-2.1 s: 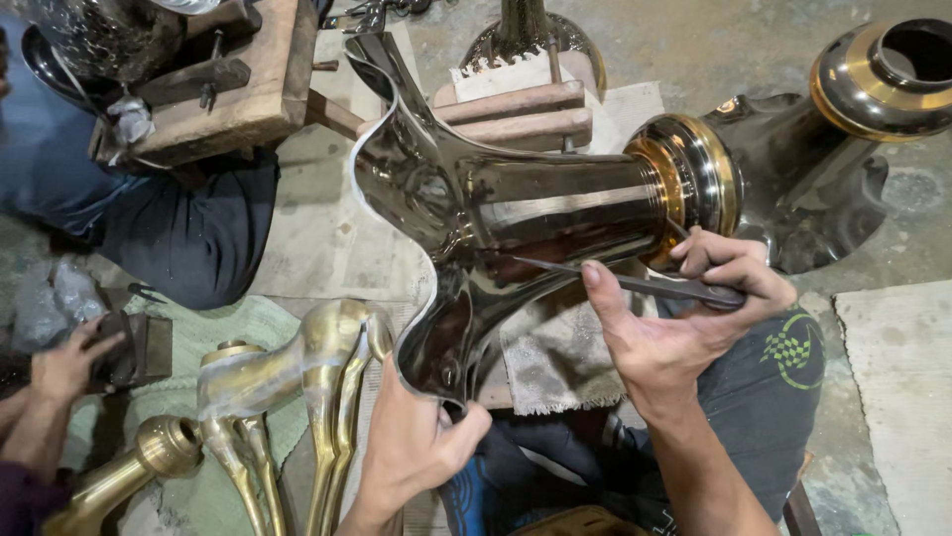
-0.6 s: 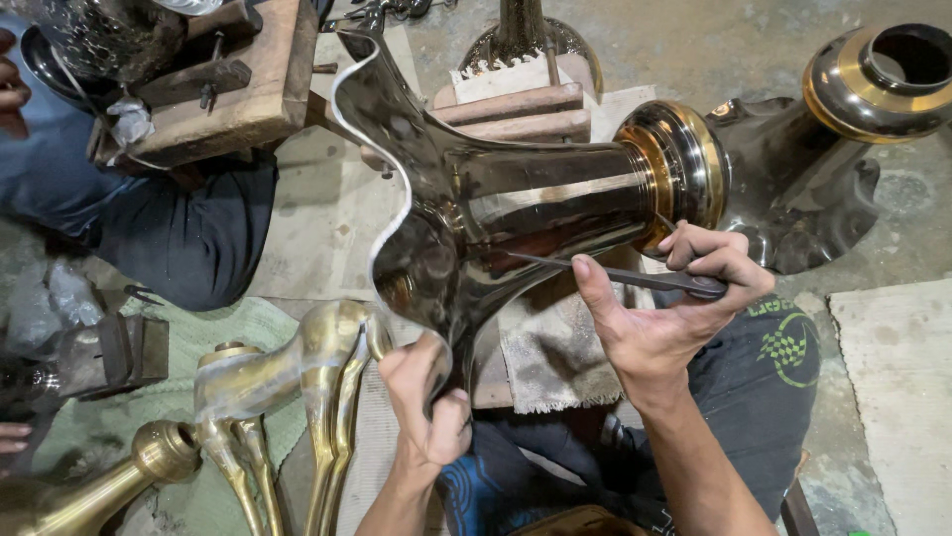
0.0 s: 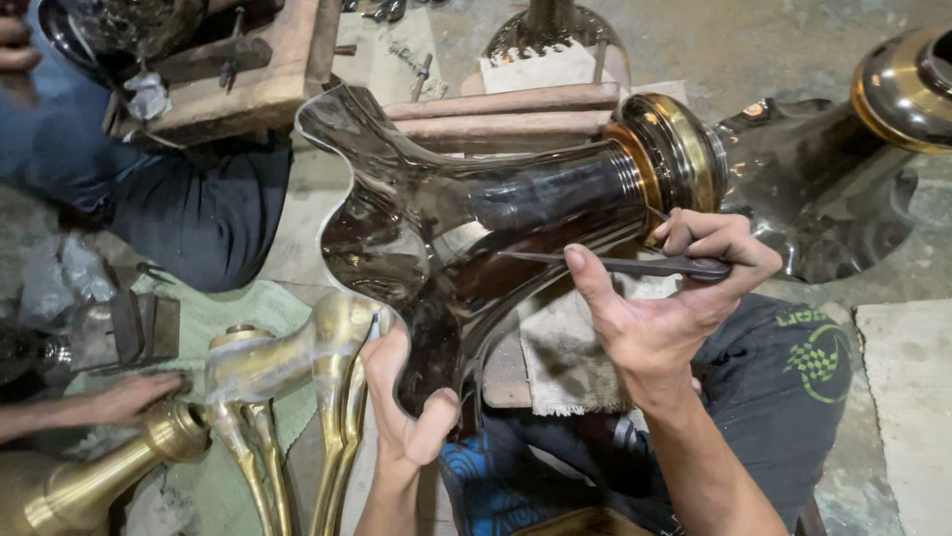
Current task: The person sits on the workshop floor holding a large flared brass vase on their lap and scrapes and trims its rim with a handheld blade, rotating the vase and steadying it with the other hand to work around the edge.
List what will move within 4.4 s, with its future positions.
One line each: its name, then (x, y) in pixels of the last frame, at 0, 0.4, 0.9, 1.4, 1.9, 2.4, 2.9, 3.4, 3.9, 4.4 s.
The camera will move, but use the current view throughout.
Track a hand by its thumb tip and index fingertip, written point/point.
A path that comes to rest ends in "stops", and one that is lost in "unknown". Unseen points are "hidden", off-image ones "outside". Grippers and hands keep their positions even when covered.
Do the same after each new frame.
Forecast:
large dark flared brass vase: (513, 213) (517, 205) (533, 200) (522, 200) (522, 199) (520, 199) (518, 196) (519, 195) (517, 190) (515, 187)
dark metal divider tool: (637, 265) (624, 247) (634, 230) (627, 248) (622, 247) (618, 245) (615, 249) (614, 246) stops
left hand: (443, 401)/(439, 342) (456, 389)/(451, 312) (493, 406)/(493, 359) (485, 406)/(483, 343) (491, 447)/(484, 351) (480, 423)/(472, 348) (470, 404)/(443, 302) (461, 384)/(428, 275) (462, 375)/(431, 274) (457, 368)/(423, 260)
right hand: (576, 252)/(693, 254) (565, 236)/(679, 237) (570, 224)/(688, 214) (567, 241)/(685, 229) (563, 244)/(675, 228) (557, 241)/(673, 226) (553, 247)/(666, 229) (551, 245)/(664, 217) (556, 235)/(667, 218) (556, 237)/(667, 212)

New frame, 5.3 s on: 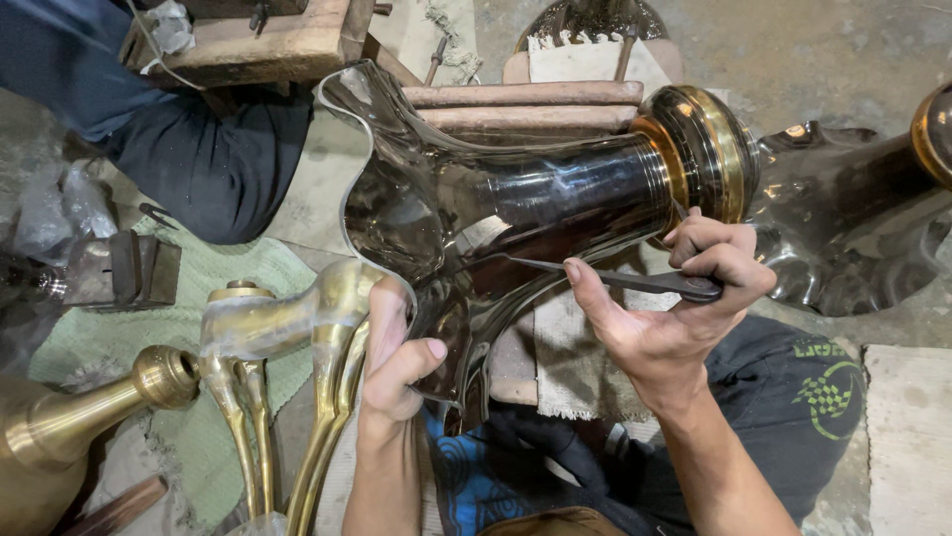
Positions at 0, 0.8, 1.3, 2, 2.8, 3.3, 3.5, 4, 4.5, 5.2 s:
large dark flared brass vase: (535, 203) (532, 201) (529, 208) (554, 235) (556, 235) (570, 267) (565, 266) (567, 271) stops
dark metal divider tool: (634, 280) (636, 283) (770, 264) (763, 304) (760, 298) (781, 324) (784, 317) (845, 335) (783, 220) (688, 227)
left hand: (428, 357)/(429, 278) (414, 328)/(428, 254) (411, 356)/(416, 278) (424, 367)/(430, 263) (416, 414)/(454, 314) (430, 387)/(447, 291) (435, 365)/(434, 278) (472, 479)/(467, 405) (477, 467)/(466, 377) (498, 458)/(511, 364)
right hand: (573, 264)/(696, 264) (578, 270)/(699, 264) (779, 194)/(787, 134) (747, 226)/(747, 202) (747, 226)/(750, 206) (760, 251)/(765, 217) (764, 250)/(770, 218) (852, 302)/(896, 273) (720, 213)/(788, 211) (645, 219)/(712, 223)

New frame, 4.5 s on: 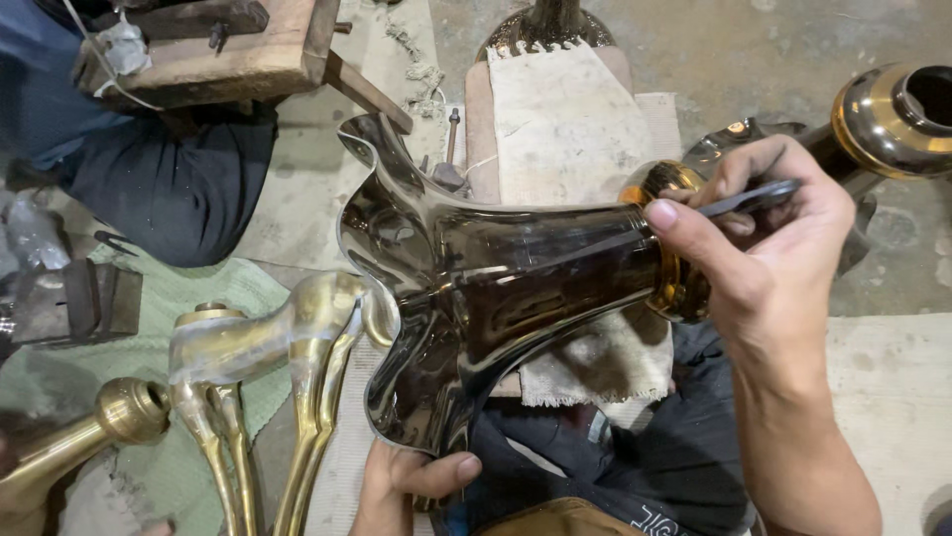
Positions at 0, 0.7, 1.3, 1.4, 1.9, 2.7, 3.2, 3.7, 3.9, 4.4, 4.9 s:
large dark flared brass vase: (535, 271) (540, 269) (538, 269) (539, 270) (543, 266) (541, 264) (534, 262) (523, 260) (524, 250) (521, 250) (517, 257)
dark metal divider tool: (711, 208) (635, 220) (634, 223) (635, 224) (637, 225) (635, 225) (634, 240) (629, 249) (625, 251) stops
left hand: (462, 462)/(448, 379) (481, 452)/(489, 363) (482, 450)/(489, 361) (483, 449)/(492, 359) (484, 443)/(502, 362) (489, 439)/(501, 363) (469, 411)/(482, 317) (451, 370)/(463, 291) (444, 320)/(464, 260) (424, 277)/(456, 231) (420, 269)/(394, 197)
right hand: (658, 205)/(715, 200) (597, 216)/(655, 216) (597, 215)/(660, 225) (594, 215)/(660, 229) (587, 214)/(680, 215) (590, 211)/(690, 204) (590, 225)/(683, 218) (587, 231)/(683, 232) (583, 236)/(675, 234) (583, 243)/(674, 241) (581, 242)/(673, 234)

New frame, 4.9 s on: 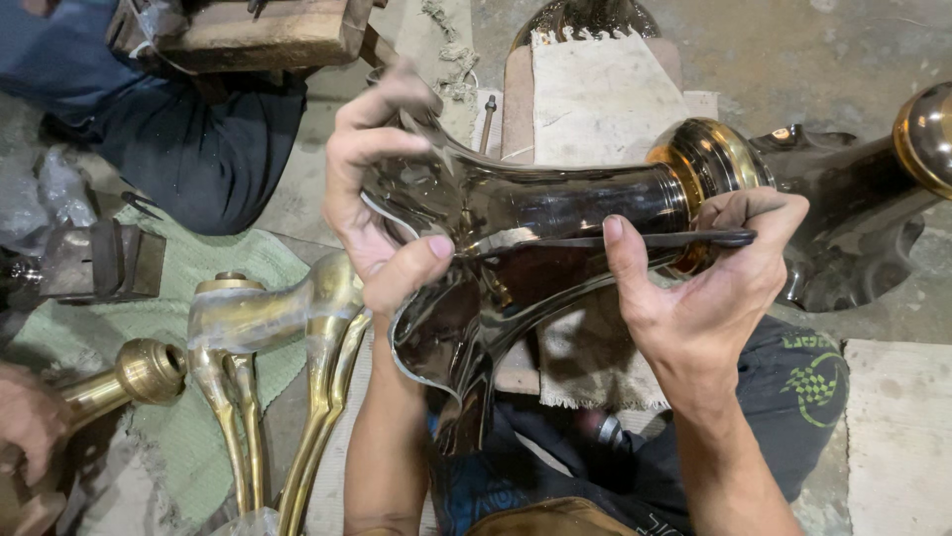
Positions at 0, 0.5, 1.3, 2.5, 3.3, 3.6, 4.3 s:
dark metal divider tool: (657, 238) (656, 254) (653, 281) (663, 311) (668, 345) (669, 354) (895, 292)
left hand: (447, 234)/(425, 155) (406, 207)/(384, 201) (384, 139)/(369, 152) (365, 78)/(378, 115) (354, 66)/(364, 99) (356, 68)/(367, 98) (361, 77)/(363, 109)
right hand: (616, 221)/(717, 218) (606, 232)/(710, 242) (606, 262)/(710, 262) (617, 291)/(720, 294) (630, 324)/(728, 319) (626, 332)/(726, 329) (822, 285)/(881, 257)

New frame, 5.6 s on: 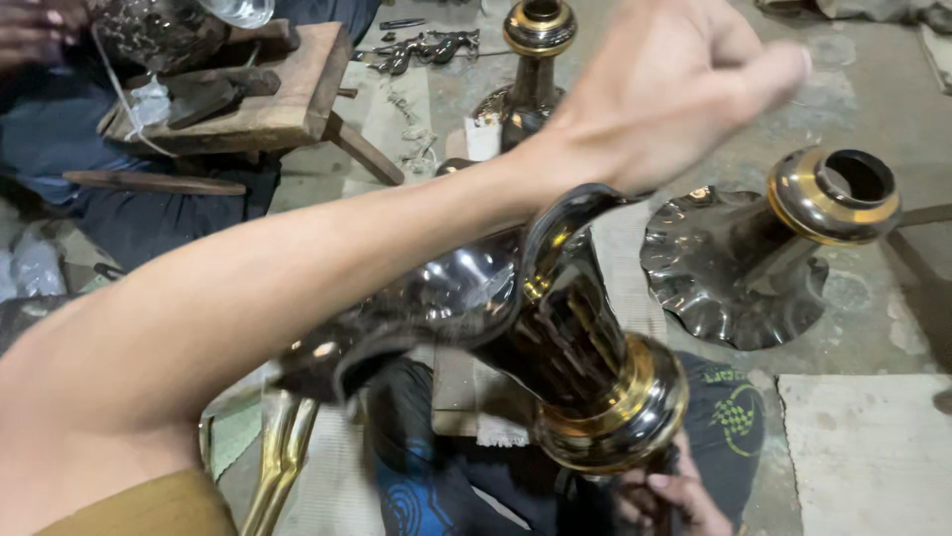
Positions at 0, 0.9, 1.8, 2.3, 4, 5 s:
large dark flared brass vase: (543, 320) (552, 273) (541, 257) (531, 254) hidden (584, 265)
dark metal divider tool: (665, 484) (696, 502) (592, 514) (672, 532) (693, 508) (777, 487)
right hand: (668, 490)/(657, 422) (709, 531)/(676, 420) outside/(587, 441) (673, 525)/(636, 479) (779, 506)/(748, 491) (853, 478)/(844, 451)

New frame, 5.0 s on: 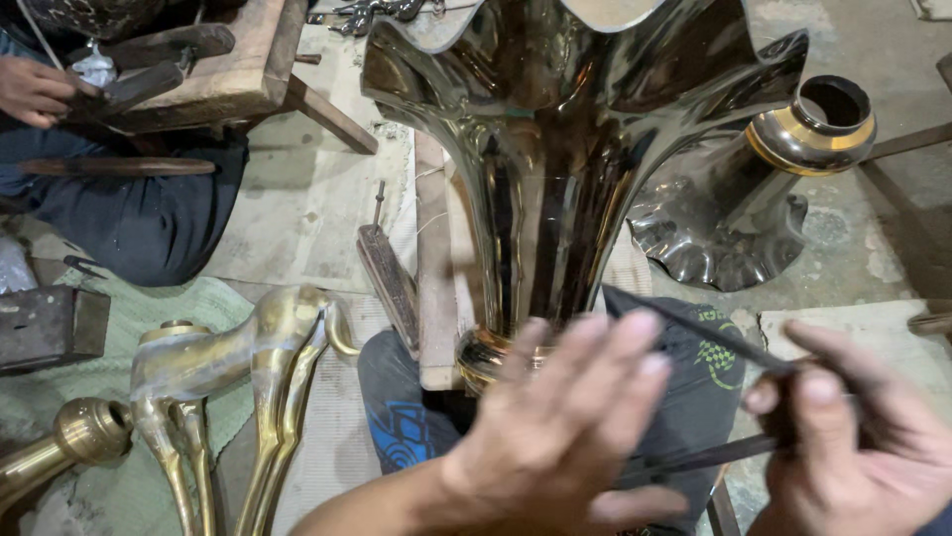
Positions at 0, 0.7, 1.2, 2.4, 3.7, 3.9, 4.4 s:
large dark flared brass vase: (550, 194) (550, 194) (550, 194) (568, 203) stops
dark metal divider tool: (744, 395) (735, 392) (732, 370) (689, 286) (708, 304) (717, 295) (711, 267)
left hand: (673, 489)/(640, 340) (683, 364)/(697, 333) (706, 359)/(713, 333) (608, 236)/(538, 141) (625, 229)/(662, 187) (633, 215)/(679, 175) (621, 189)/(652, 163)
right hand: (812, 377)/(805, 355) (762, 388)/(755, 372) (752, 386)/(745, 370) (720, 301)/(729, 267) (679, 323)/(730, 261) (686, 313)/(736, 251) (689, 276)/(719, 216)

